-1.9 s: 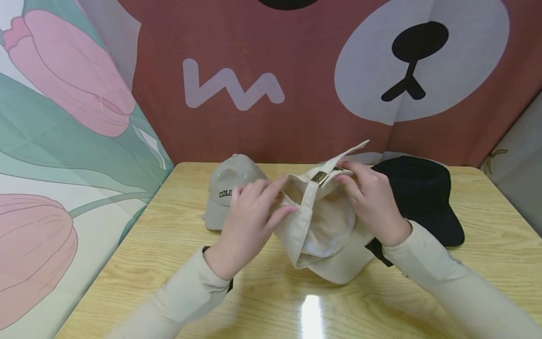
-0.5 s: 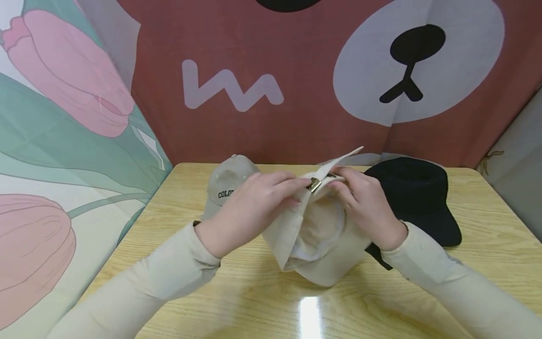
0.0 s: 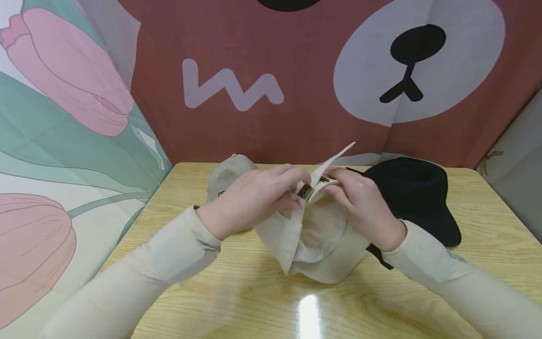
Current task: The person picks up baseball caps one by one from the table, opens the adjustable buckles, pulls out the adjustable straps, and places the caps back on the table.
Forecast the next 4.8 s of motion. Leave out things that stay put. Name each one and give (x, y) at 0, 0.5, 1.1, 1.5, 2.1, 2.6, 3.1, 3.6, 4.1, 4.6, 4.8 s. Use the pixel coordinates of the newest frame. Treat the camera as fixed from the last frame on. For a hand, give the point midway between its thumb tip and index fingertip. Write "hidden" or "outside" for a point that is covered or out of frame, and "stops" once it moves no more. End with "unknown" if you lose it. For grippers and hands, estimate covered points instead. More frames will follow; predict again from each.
cream baseball cap: (313, 229) (310, 236) (308, 238) (312, 238) (317, 225) (309, 227) (312, 233) (317, 237) (322, 237) stops
left hand: (307, 198) (306, 213) (302, 217) (302, 211) (294, 184) (293, 173) (295, 175) (293, 179) (297, 182) (301, 182) (302, 181)
right hand: (325, 182) (318, 190) (315, 193) (319, 189) (324, 182) (319, 175) (323, 179) (329, 178) (332, 185) stops

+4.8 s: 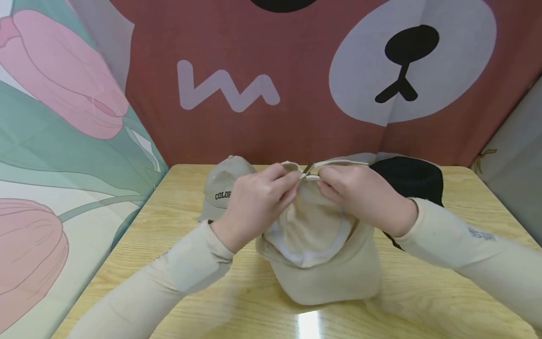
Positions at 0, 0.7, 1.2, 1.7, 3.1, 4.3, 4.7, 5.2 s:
cream baseball cap: (318, 234) (319, 238) (319, 234) (323, 232) (329, 234) (327, 236) (323, 219) (320, 211)
left hand: (299, 181) (299, 177) (300, 175) (300, 179) (302, 179) (300, 177) (299, 167) (299, 154)
right hand: (332, 184) (333, 184) (333, 183) (336, 185) (340, 185) (341, 178) (340, 169) (335, 158)

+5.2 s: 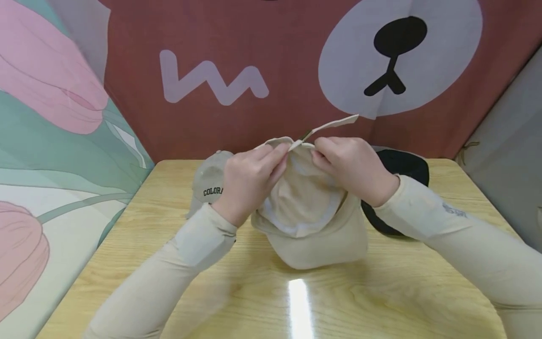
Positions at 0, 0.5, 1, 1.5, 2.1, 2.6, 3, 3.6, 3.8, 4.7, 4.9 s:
right hand: (324, 153) (328, 148) (330, 151) stops

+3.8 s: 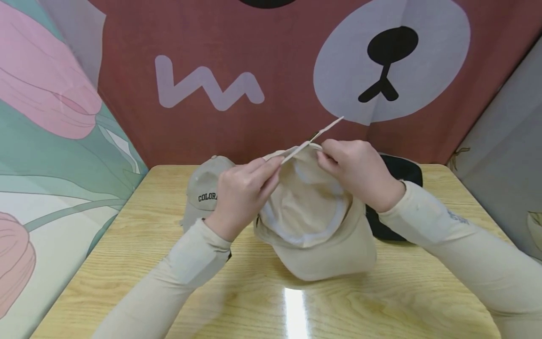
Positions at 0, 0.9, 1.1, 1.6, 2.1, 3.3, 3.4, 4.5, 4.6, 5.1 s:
left hand: (281, 163) (283, 165) (282, 165) (281, 166) (282, 169) (282, 173) stops

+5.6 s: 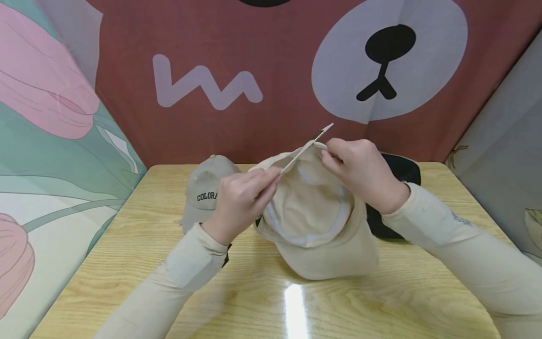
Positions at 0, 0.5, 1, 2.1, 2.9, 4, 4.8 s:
cream baseball cap: (315, 212) (315, 212) (316, 212) (316, 209) (316, 206) (315, 204) (315, 199)
left hand: (282, 175) (281, 176) (280, 177) (279, 179) (278, 185) (280, 184) (284, 192)
right hand: (337, 158) (338, 158) (338, 158) (339, 157) (339, 156) (343, 156) (348, 156)

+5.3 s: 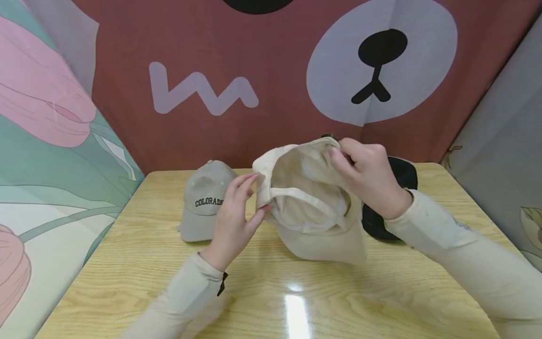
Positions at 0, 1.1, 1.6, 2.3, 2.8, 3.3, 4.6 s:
cream baseball cap: (311, 201) (308, 204) (301, 203) (292, 202) (285, 200) (283, 197) (281, 190)
left hand: (265, 191) (261, 202) (252, 196) (240, 193) (228, 195) (225, 192) (224, 192)
right hand: (345, 160) (353, 160) (333, 163) (316, 193) (341, 182) (349, 188) (343, 221)

